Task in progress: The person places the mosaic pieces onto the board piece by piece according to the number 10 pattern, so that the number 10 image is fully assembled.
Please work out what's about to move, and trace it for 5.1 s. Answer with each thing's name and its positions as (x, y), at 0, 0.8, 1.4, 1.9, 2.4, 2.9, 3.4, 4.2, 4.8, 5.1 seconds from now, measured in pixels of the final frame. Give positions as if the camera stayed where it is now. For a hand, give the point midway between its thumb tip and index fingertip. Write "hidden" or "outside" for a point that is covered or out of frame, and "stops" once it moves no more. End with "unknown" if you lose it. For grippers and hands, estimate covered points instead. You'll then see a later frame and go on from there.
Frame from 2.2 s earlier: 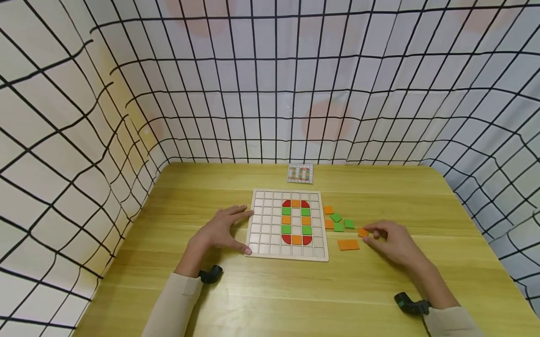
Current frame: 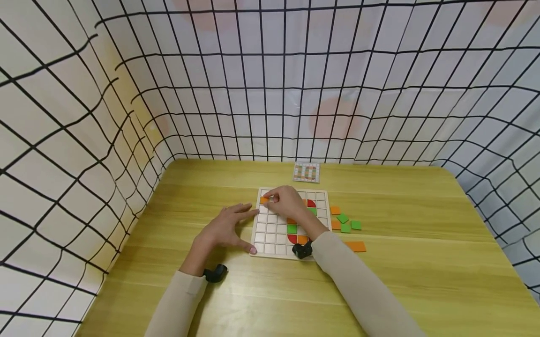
green square tile: (356, 225) (356, 225) (356, 225) (356, 225) (356, 229) (357, 229) (348, 216) (297, 202) (277, 201) (275, 200)
right hand: (267, 200) (300, 202) (345, 211) (360, 219) (362, 227) (361, 229) (352, 217) (302, 204) (282, 202) (280, 201)

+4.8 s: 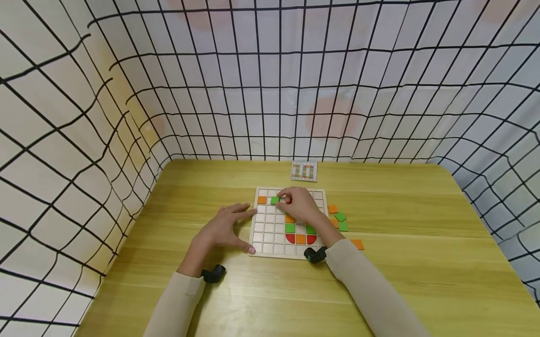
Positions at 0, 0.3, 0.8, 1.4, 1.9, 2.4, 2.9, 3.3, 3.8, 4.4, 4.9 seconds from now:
orange square tile: (358, 244) (358, 244) (358, 244) (358, 244) (358, 244) (358, 244) (358, 244) (361, 242) (361, 239) (344, 220) (314, 212)
right hand: (280, 201) (278, 201) (277, 200) (286, 199) (324, 202) (349, 216) (361, 233) (364, 237) (365, 238) (348, 221) (318, 214)

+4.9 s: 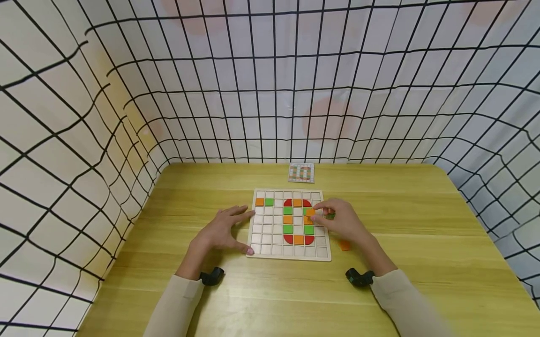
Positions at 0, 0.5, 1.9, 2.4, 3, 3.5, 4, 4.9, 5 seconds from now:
orange square tile: (310, 213) (281, 210) (268, 209) stops
right hand: (315, 215) (286, 212) (274, 211) (274, 210) (301, 214) (336, 216) (353, 219) (353, 226) (351, 225)

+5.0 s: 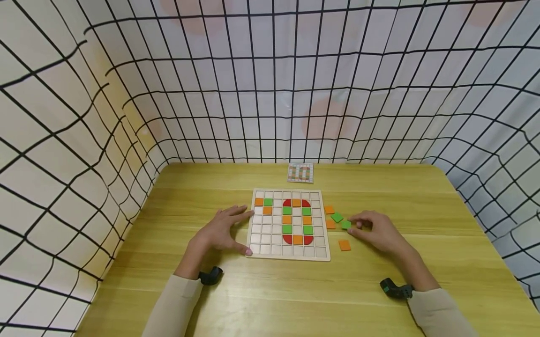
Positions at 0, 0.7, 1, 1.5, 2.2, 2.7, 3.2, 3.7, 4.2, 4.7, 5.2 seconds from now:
green square tile: (345, 225) (319, 217) (299, 217) (275, 217) (267, 219) stops
right hand: (350, 225) (322, 218) (304, 219) (279, 218) (271, 218) (273, 218) (294, 218) (324, 220) (342, 237) stops

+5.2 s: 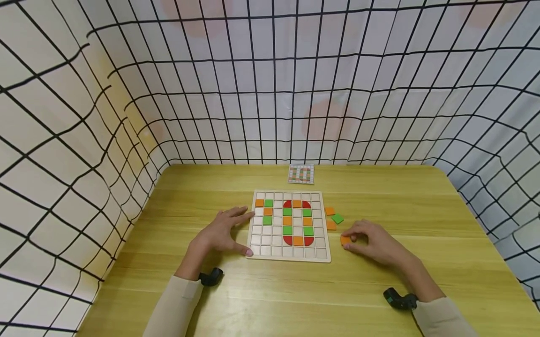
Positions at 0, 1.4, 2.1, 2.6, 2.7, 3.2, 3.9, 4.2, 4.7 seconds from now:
orange square tile: (346, 240) (280, 224) (267, 228) stops
right hand: (345, 241) (281, 227) (268, 229) (269, 229) (271, 228) (302, 218) (340, 216) (348, 217) (349, 220)

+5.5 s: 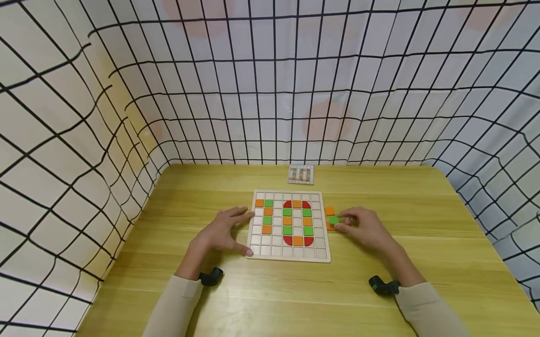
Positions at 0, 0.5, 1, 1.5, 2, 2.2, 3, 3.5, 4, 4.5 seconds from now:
green square tile: (334, 220) (314, 223) (288, 230) (270, 237) (266, 239) stops
right hand: (339, 222) (319, 226) (295, 234) (276, 239) (272, 240) (271, 240) (307, 224) (334, 225) stops

